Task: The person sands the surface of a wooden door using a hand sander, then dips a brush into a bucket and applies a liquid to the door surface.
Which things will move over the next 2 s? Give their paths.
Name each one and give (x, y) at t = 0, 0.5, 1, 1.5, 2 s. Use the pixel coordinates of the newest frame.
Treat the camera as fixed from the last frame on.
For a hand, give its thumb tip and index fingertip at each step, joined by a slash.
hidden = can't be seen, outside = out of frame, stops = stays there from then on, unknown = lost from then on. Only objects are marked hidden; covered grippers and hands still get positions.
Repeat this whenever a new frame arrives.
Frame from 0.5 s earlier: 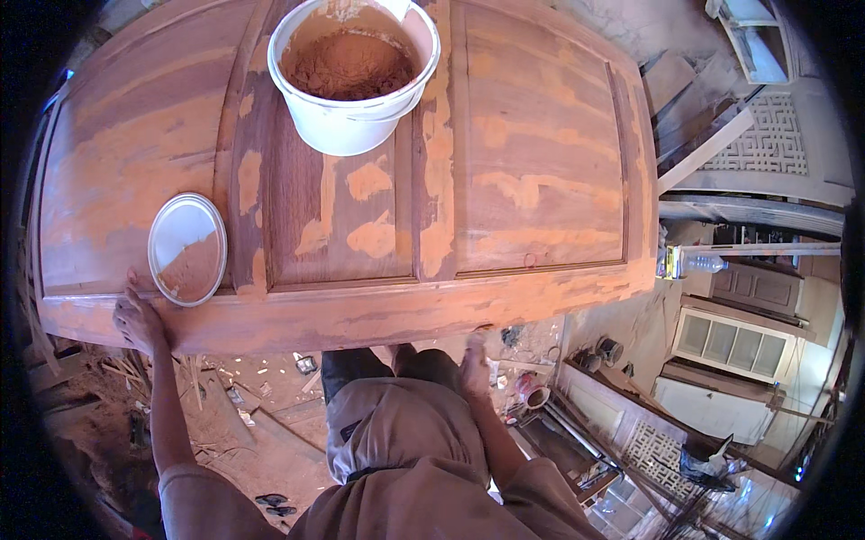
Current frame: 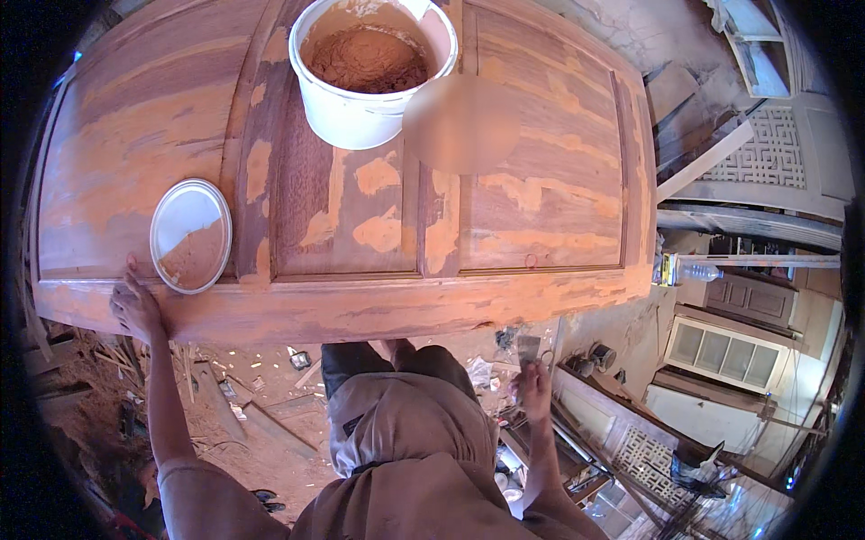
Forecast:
small putty knife: (527, 354) (498, 325) (474, 258) (416, 74) (400, 42)
right hand: (526, 365)/(519, 365) (506, 326)/(514, 328) (491, 264)/(488, 282) (472, 121)/(450, 74) (430, 57)/(428, 54)

